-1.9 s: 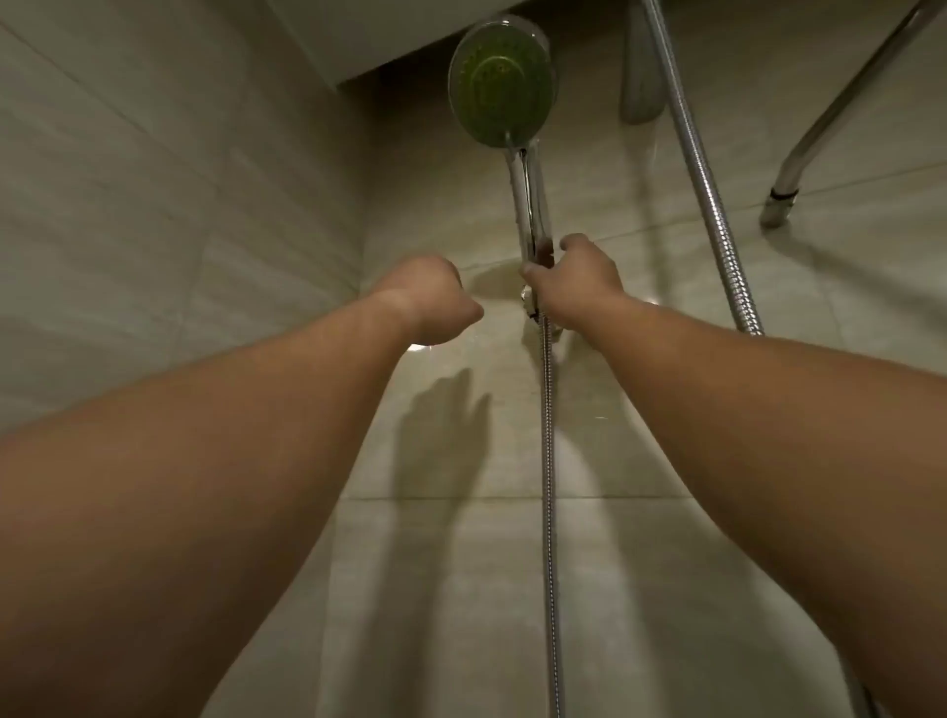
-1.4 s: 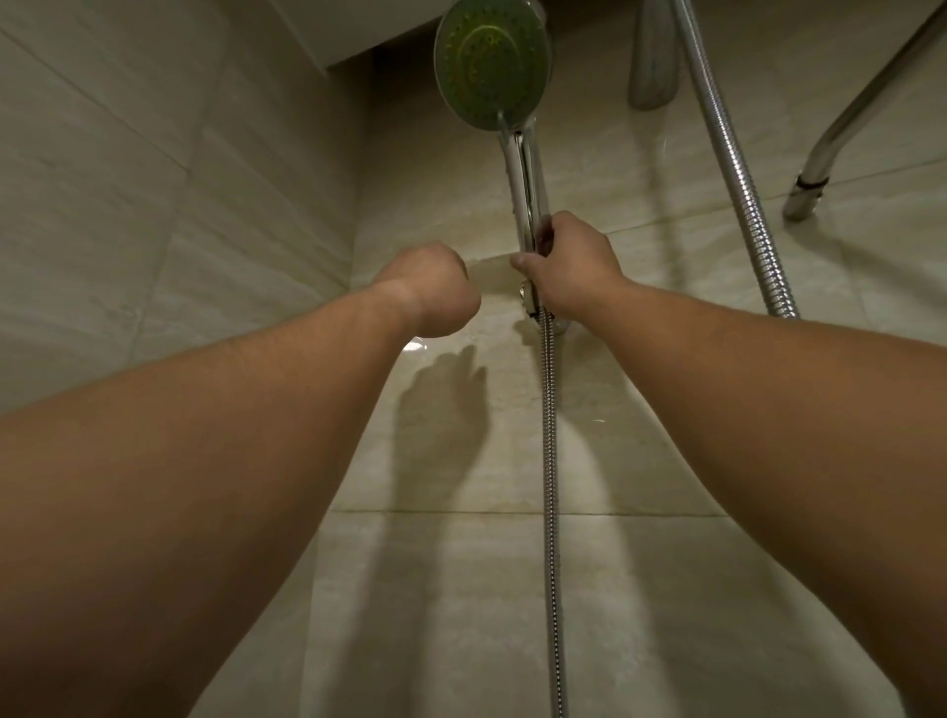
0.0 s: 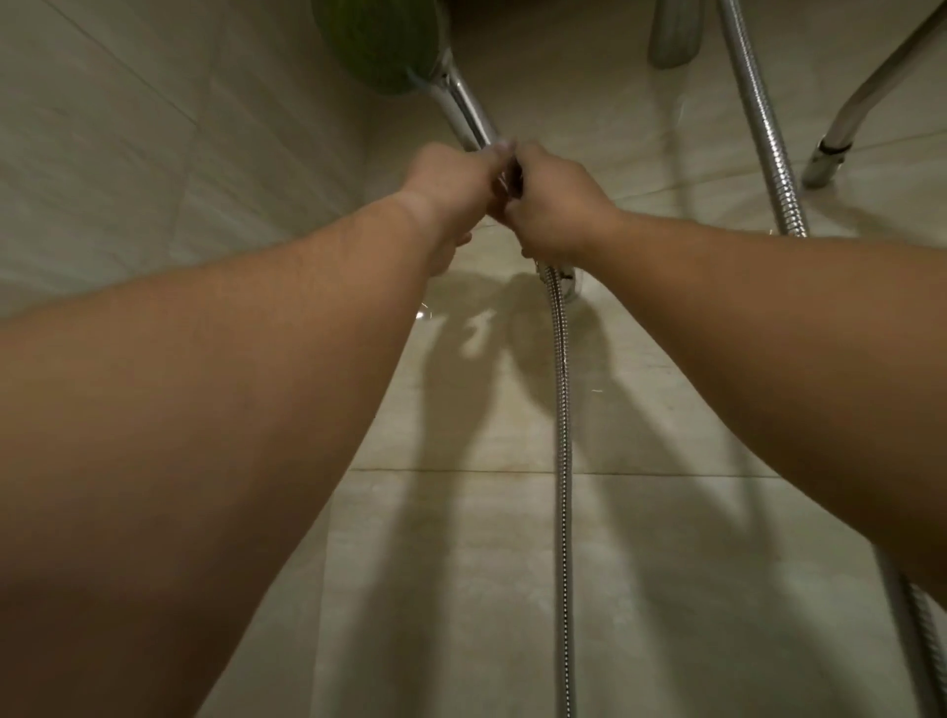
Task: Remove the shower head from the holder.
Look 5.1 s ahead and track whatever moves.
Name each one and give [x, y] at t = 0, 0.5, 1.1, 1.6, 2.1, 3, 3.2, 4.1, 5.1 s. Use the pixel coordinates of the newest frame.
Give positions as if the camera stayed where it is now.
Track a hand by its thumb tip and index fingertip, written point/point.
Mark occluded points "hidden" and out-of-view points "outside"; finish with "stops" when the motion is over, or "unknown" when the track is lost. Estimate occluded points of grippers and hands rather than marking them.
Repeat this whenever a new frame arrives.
chrome shower head with green face: [411, 62] [316, 356] outside outside outside outside outside outside outside
flexible metal shower hose: [564, 496] outside outside outside outside outside outside outside outside
left hand: [510, 136]/[504, 171] [439, 392]/[433, 413] outside outside outside outside outside outside outside
right hand: [489, 199]/[502, 172] [418, 479]/[455, 441] outside outside outside outside outside outside outside

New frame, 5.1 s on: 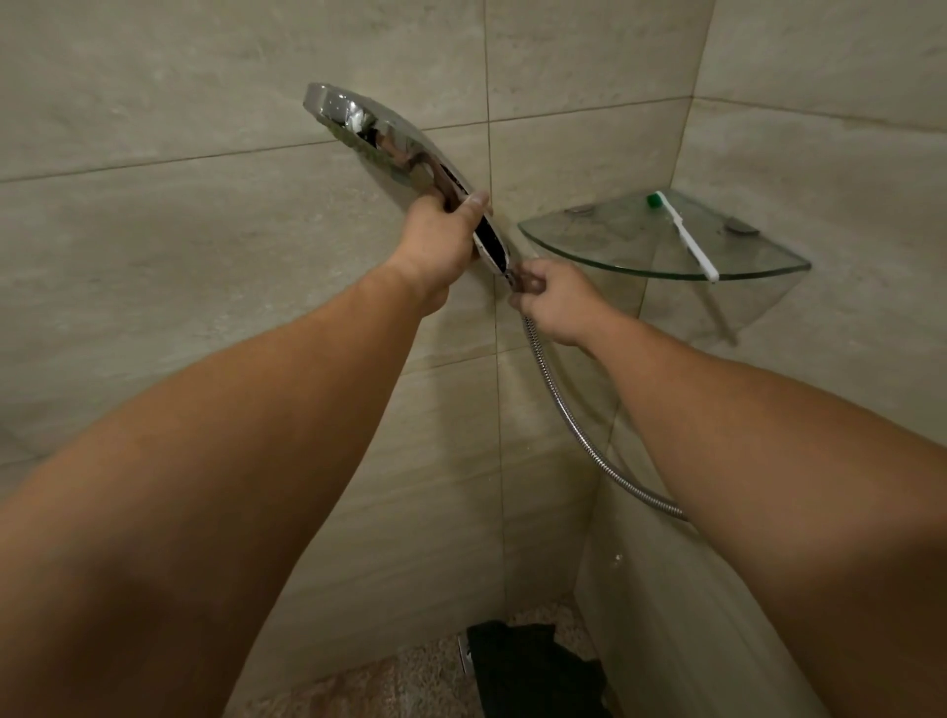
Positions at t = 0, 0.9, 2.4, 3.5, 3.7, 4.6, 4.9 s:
chrome shower head with green face: [394, 144] [393, 138] [402, 130] [411, 130] [411, 128] [419, 128] [425, 129]
flexible metal shower hose: [583, 441] [592, 476] [593, 450] [598, 452] [591, 459] [602, 454] [608, 466]
left hand: [479, 197]/[478, 200] [479, 218]/[469, 215] [486, 205]/[467, 204] [493, 205]/[472, 205] [494, 204]/[473, 202] [502, 205]/[479, 202] [507, 208]/[484, 205]
right hand: [509, 300]/[507, 276] [518, 308]/[508, 309] [512, 292]/[503, 289] [501, 311]/[514, 289] [512, 301]/[505, 285] [518, 298]/[508, 287] [519, 317]/[523, 297]

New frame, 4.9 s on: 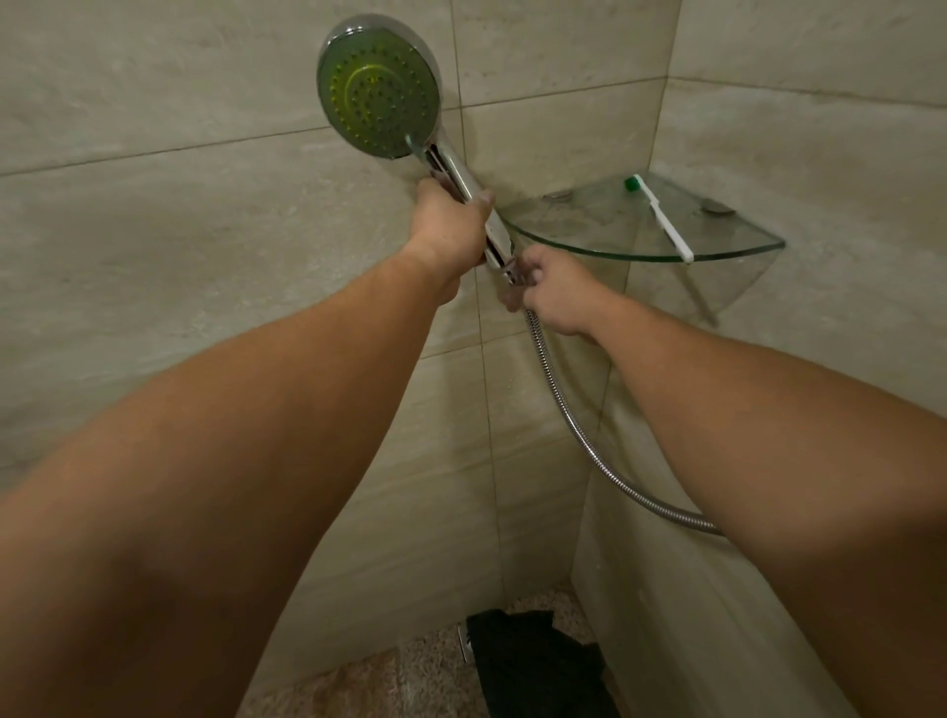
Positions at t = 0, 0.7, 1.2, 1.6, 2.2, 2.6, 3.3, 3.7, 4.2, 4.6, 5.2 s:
flexible metal shower hose: [592, 452] [606, 453] [614, 450] [615, 456] [613, 456] [619, 458] [624, 458] [625, 454] [609, 459] [613, 456] [637, 471]
right hand: [500, 305]/[503, 285] [496, 300]/[502, 284] [509, 305]/[513, 287] [514, 294]/[503, 289] [514, 297]/[503, 287] [515, 302]/[512, 287] [517, 294]/[508, 292] [509, 306]/[522, 286] [511, 299]/[504, 295] [517, 308]/[519, 288] [518, 332]/[524, 322]

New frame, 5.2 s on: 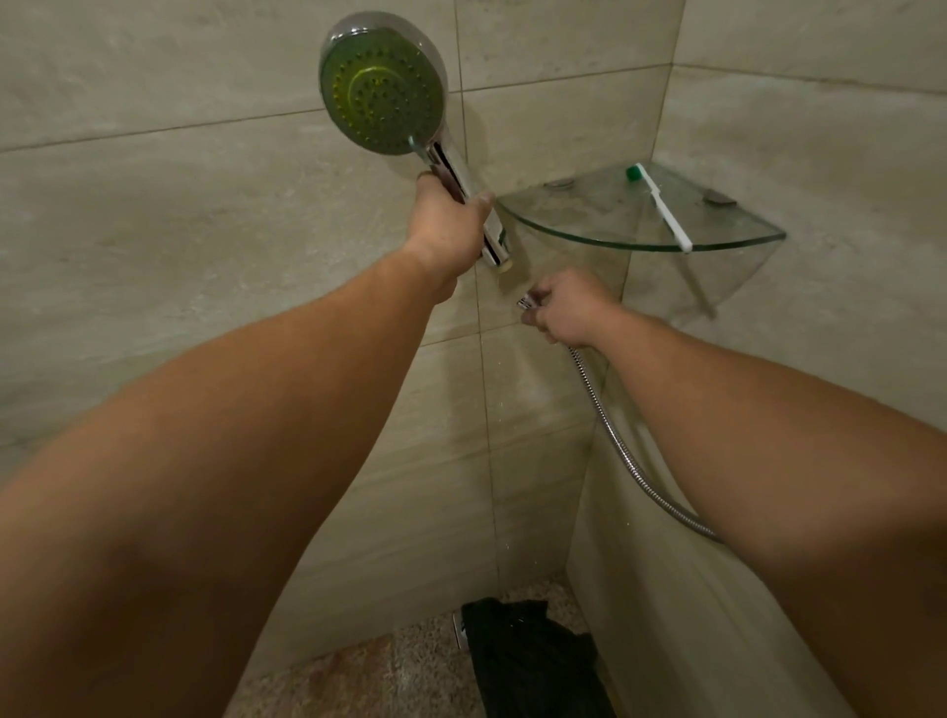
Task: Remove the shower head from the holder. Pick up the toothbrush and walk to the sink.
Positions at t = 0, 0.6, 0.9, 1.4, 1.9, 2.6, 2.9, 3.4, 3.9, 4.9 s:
chrome shower head with green face: [400, 114] [420, 131] [420, 142] [421, 155] [438, 176] [466, 246] [477, 251] [460, 228] [455, 224] [286, 343]
flexible metal shower hose: [623, 453] [676, 485] [628, 509] [540, 568] [581, 629] outside stops
white toothbrush with green bristles: [663, 209] [663, 209] [663, 209] [663, 209] [663, 209] [663, 209] [663, 209] [663, 209] [648, 190] [423, 332]
left hand: [482, 195]/[461, 185] [499, 212]/[477, 199] [500, 219]/[479, 209] [495, 235]/[476, 223] [505, 259]/[489, 244] [527, 321]/[514, 300] [543, 339]/[530, 311] [520, 324]/[506, 302] [513, 318]/[497, 298] [320, 445]/[299, 429]
right hand: [516, 321]/[522, 311] [552, 339]/[559, 337] [563, 358]/[578, 362] [563, 370]/[579, 372] [605, 479]/[623, 466] [663, 552]/[656, 553] [639, 486]/[636, 475] [678, 194]/[711, 179] [681, 213]/[685, 205] [447, 384]/[444, 394]

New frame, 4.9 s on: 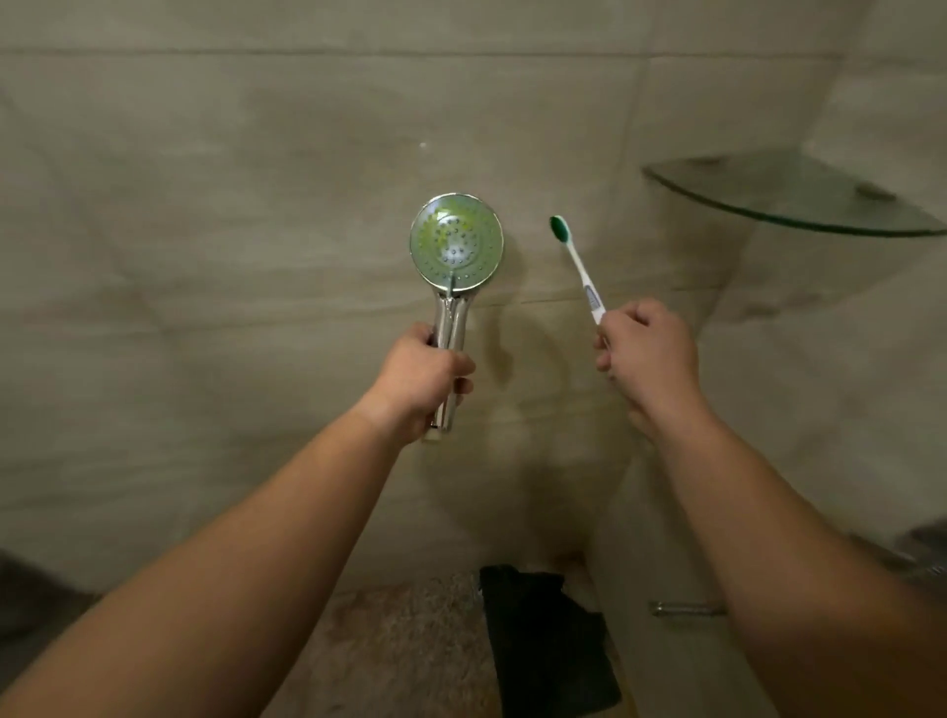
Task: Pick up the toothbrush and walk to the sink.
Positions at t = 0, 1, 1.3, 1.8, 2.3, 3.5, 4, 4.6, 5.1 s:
chrome shower head with green face: [454, 269] outside outside outside hidden hidden outside outside outside
white toothbrush with green bristles: [583, 277] [46, 523] outside outside outside outside outside outside outside
left hand: [466, 368]/[454, 350] outside outside outside unknown
right hand: [605, 327]/[602, 335] [92, 537]/[79, 551] [9, 637]/[2, 653] outside outside outside outside outside outside

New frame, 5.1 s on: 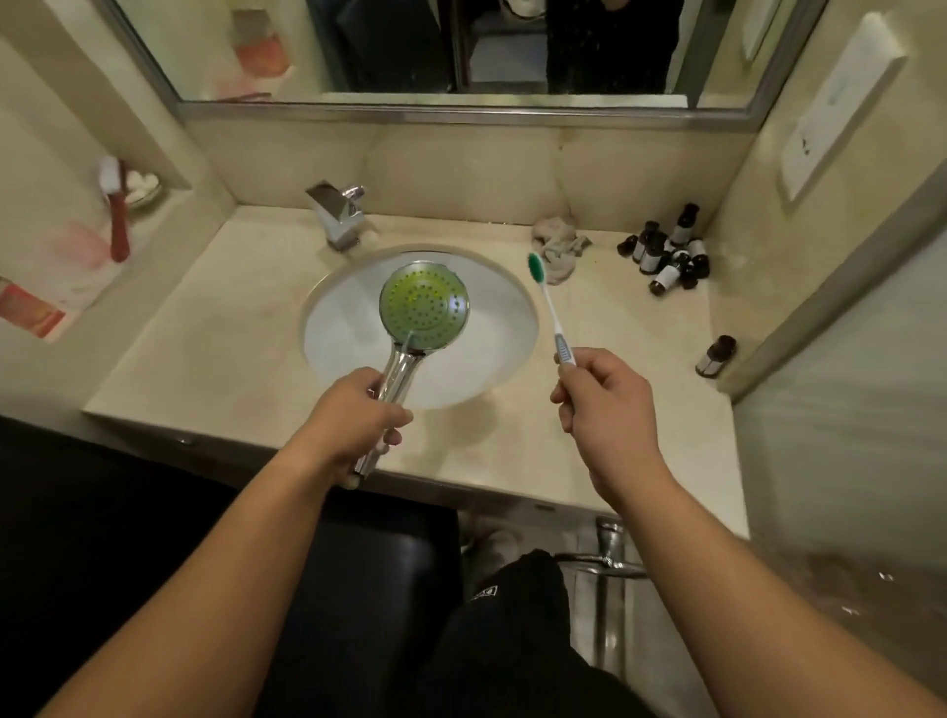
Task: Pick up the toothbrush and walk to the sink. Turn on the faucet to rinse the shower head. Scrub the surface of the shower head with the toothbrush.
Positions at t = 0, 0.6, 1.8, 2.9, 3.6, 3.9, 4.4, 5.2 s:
chrome shower head with green face: [417, 329] [384, 285] [372, 276] [389, 288] [385, 287] [386, 303] [378, 300] [376, 311]
white toothbrush with green bristles: [555, 321] [435, 260] [362, 165] [368, 161] [367, 161] [409, 191] [391, 260] [403, 257]
left hand: [404, 417]/[392, 402] [361, 326]/[354, 318] [343, 302]/[336, 300] [358, 313]/[353, 310] [354, 315]/[351, 311] [354, 324]/[361, 311] [352, 307]/[346, 311] [346, 311]/[337, 315]
right hand: [565, 366]/[550, 364] [445, 282]/[438, 279] [358, 187]/[362, 191] [365, 187]/[371, 192] [362, 189]/[371, 192] [399, 193]/[410, 213] [398, 260]/[401, 268] [410, 261]/[406, 263]

